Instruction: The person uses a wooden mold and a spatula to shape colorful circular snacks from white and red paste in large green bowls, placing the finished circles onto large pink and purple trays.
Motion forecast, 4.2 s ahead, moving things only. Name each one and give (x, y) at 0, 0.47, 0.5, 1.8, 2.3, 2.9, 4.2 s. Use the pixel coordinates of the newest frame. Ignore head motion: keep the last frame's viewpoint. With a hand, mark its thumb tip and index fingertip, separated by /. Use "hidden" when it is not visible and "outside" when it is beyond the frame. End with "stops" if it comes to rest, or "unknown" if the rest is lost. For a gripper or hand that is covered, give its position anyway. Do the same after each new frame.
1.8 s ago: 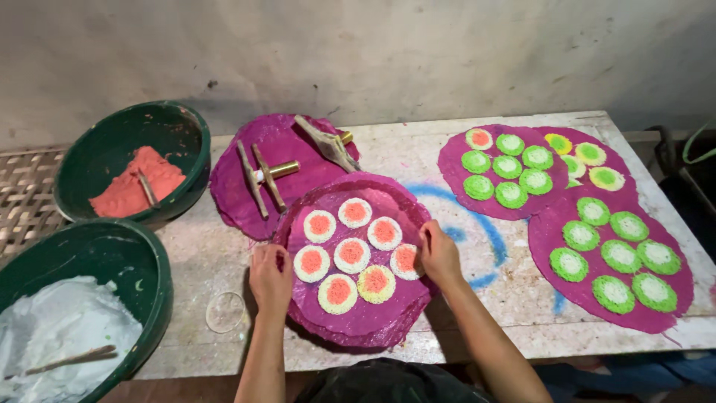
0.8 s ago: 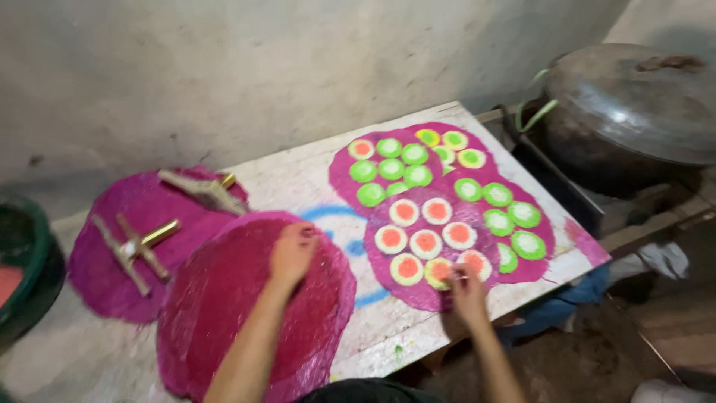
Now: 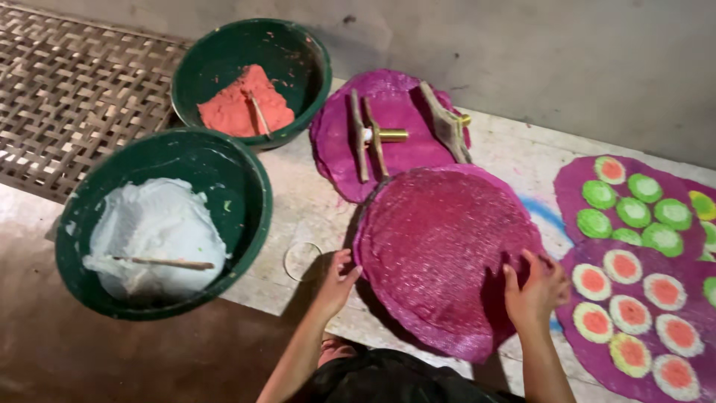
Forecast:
wooden press mold with brass nozzle: (371, 135) (376, 130) (377, 131) (391, 237) (401, 225) (419, 220) outside
thin pale shaping ring: (303, 262) (306, 255) (306, 256) (437, 199) stops
left hand: (358, 267)/(347, 248) (304, 273)/(302, 270) (304, 271)/(301, 269) (307, 176)/(328, 188) (322, 166)/(340, 181) (338, 167)/(363, 175) outside/(468, 400)
right hand: (502, 265)/(520, 249) (354, 167)/(383, 129) (355, 167)/(383, 127) (400, 230)/(420, 265) (408, 224)/(425, 243) (431, 218)/(451, 235) outside/(516, 372)

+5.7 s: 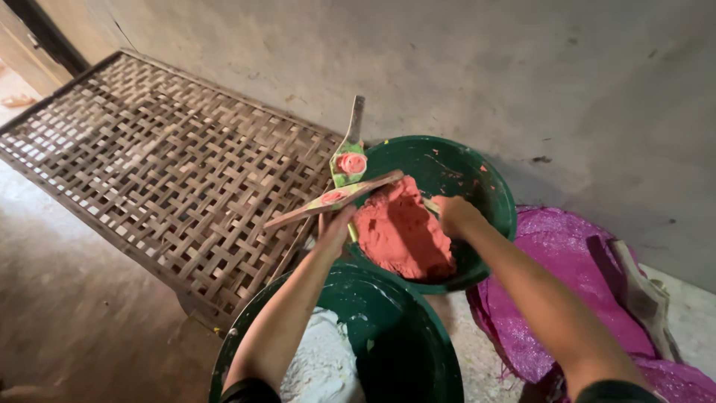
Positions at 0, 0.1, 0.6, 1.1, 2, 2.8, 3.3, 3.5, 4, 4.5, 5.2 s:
wooden press mold with brass nozzle: (342, 188) (351, 190) (346, 184) (374, 229) (409, 270) (402, 279) (395, 288) (410, 306) (404, 300) (383, 247) (365, 213)
flat spatula with red paste stains: (431, 206) (427, 210) (405, 234) (473, 240) (547, 275) (537, 299) (542, 320) (542, 334) (553, 322) (427, 266) (419, 294)
left hand: (355, 207)/(351, 195) (364, 206)/(361, 198) (359, 199)/(358, 196) (394, 246)/(384, 218) (422, 297)/(419, 274) (400, 277)/(420, 269) (416, 313)/(415, 285) (417, 300)/(434, 288) (426, 320)/(427, 291) (392, 264)/(380, 230) (362, 231)/(338, 194)
right hand: (439, 219)/(435, 208) (425, 223)/(423, 213) (419, 242)/(398, 229) (500, 254)/(485, 248) (485, 300)/(471, 288) (490, 328)/(480, 315) (532, 347)/(511, 328) (465, 349)/(455, 335) (490, 350)/(475, 329) (455, 327)/(446, 287) (444, 328)/(434, 297)

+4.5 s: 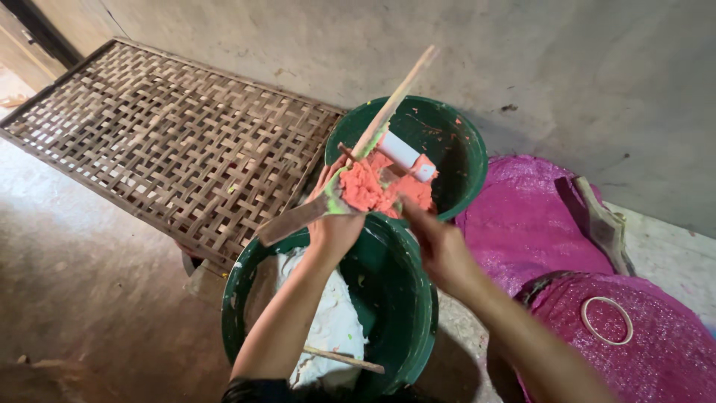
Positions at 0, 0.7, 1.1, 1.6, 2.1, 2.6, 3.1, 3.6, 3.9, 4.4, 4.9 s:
wooden press mold with brass nozzle: (354, 179) (342, 161) (390, 188) (461, 335) outside outside outside outside outside (633, 382) (647, 387)
thin pale shaping ring: (606, 320) (606, 320) (606, 320) (606, 320) (606, 320) (606, 320) (606, 320) (591, 394) (596, 394) (605, 394) (605, 394)
flat spatula with red paste stains: (394, 195) (396, 232) (401, 219) (406, 203) stops
round dark pink tray stacked with sheets: (621, 345) (621, 345) (621, 345) (621, 345) (621, 345) outside outside outside stops
left hand: (363, 194)/(350, 164) (339, 177)/(317, 146) (388, 231)/(400, 211) (459, 339)/(455, 330) outside (525, 324)/(526, 308) outside/(587, 371) outside (583, 320)/(654, 323) (535, 289)/(552, 303) (551, 297)/(562, 310)
right hand: (413, 231)/(403, 198) (414, 250)/(405, 226) (467, 162)/(467, 129) (525, 381)/(554, 368) outside outside outside outside outside outside outside

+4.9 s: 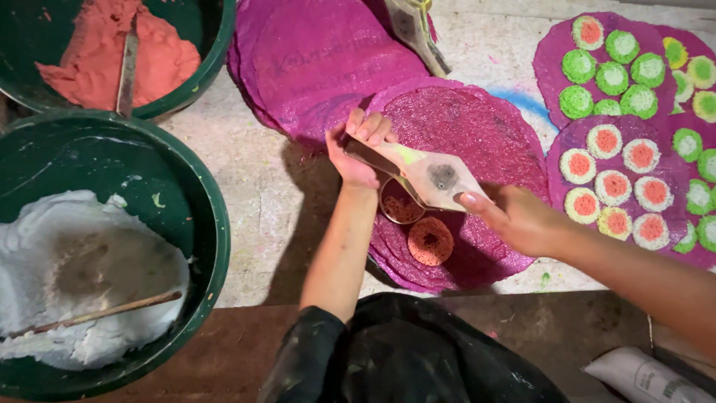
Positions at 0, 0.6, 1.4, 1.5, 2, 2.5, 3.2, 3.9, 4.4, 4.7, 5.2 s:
wooden press mold with brass nozzle: (431, 180) (437, 186) (549, 175) (555, 174) (470, 162) (408, 134) (407, 128) (521, 120) (598, 184) (631, 206) (639, 270)
thin pale shaping ring: (403, 200) (403, 200) (411, 195) (410, 182) (406, 156) (406, 156) (406, 156) (404, 150) (430, 116) (456, 107) (456, 107)
left hand: (336, 127)/(350, 136) (346, 135)/(359, 142) (408, 226)/(402, 164) (410, 212)/(400, 149) (401, 114)/(421, 97) (328, 75)/(336, 95) (333, 70)/(338, 89) (424, 173)/(392, 117) (460, 147)/(440, 79) (643, 268)/(707, 203) (654, 348)/outside
right hand: (461, 194)/(468, 198) (473, 200)/(489, 219) (605, 212)/(539, 221) (612, 214)/(542, 219) (512, 186)/(492, 217) (442, 139)/(445, 165) (437, 136)/(447, 161) (557, 156)/(520, 176) (616, 228)/(570, 234) (646, 243)/(599, 270) (618, 255)/(581, 309)

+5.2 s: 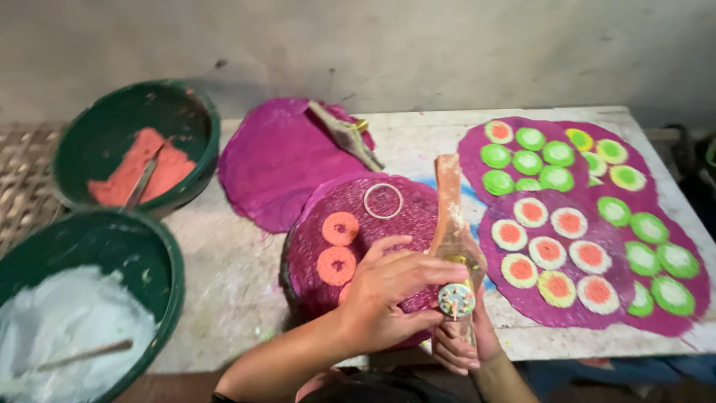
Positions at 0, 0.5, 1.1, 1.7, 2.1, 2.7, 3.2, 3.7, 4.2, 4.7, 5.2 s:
wooden press mold with brass nozzle: (456, 274) (299, 263) (140, 254) (193, 271) (175, 334) (106, 324) (179, 283) (186, 285) (183, 289) (178, 289) (144, 293)
left hand: (439, 320)/(456, 275) (256, 321)/(242, 305) (66, 320)/(28, 307) (140, 305)/(135, 260) (189, 330)/(210, 314) (62, 346)/(83, 326) (169, 312)/(179, 295) (171, 317)/(189, 296) (169, 319)/(187, 299) (168, 317)/(187, 301) (143, 320)/(152, 310)
right hand: (485, 283)/(456, 334) (357, 270)/(326, 326) (228, 265)/(187, 322) (247, 283)/(256, 267) (187, 322)/(172, 297) (236, 241)/(221, 232) (201, 255)/(179, 244) (208, 267)/(175, 271) (201, 265)/(173, 271) (195, 264)/(161, 251) (218, 173)/(216, 175)

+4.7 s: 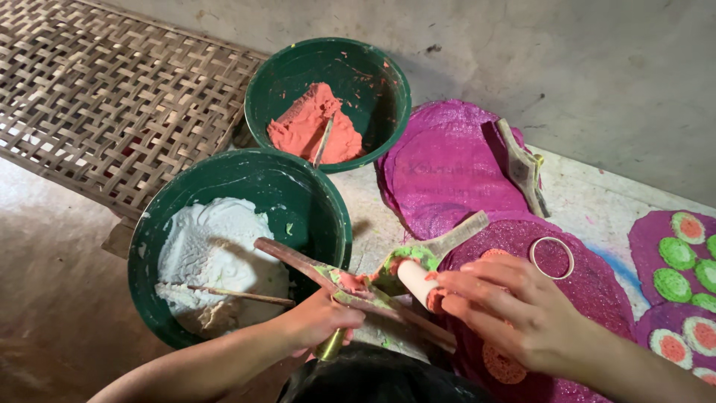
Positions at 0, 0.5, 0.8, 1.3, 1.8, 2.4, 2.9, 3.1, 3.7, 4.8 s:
wooden press mold with brass nozzle: (373, 293) (330, 276) (246, 275) (206, 215) (170, 215) (177, 220) (160, 190) (148, 184) (293, 222) (269, 209)
flat spatula with red paste stains: (323, 140) (323, 140) (323, 140) (324, 141) (340, 84) (312, 95) (291, 122) (294, 115) (325, 187) (302, 195)
left hand: (362, 321)/(377, 308) (327, 305)/(332, 296) (260, 303)/(263, 288) (224, 239)/(228, 227) (193, 229)/(197, 218) (202, 234)/(201, 228) (183, 209)/(184, 206) (169, 189)/(151, 178) (311, 233)/(308, 204) (292, 223)/(281, 193)
right hand: (476, 321)/(451, 295) (459, 194)/(456, 197) (386, 187)/(380, 169) (329, 142)/(342, 142) (363, 105)/(359, 97) (337, 116)/(329, 110) (319, 138)/(305, 131) (336, 134)/(329, 135) (338, 224)/(325, 213) (328, 224)/(320, 209)

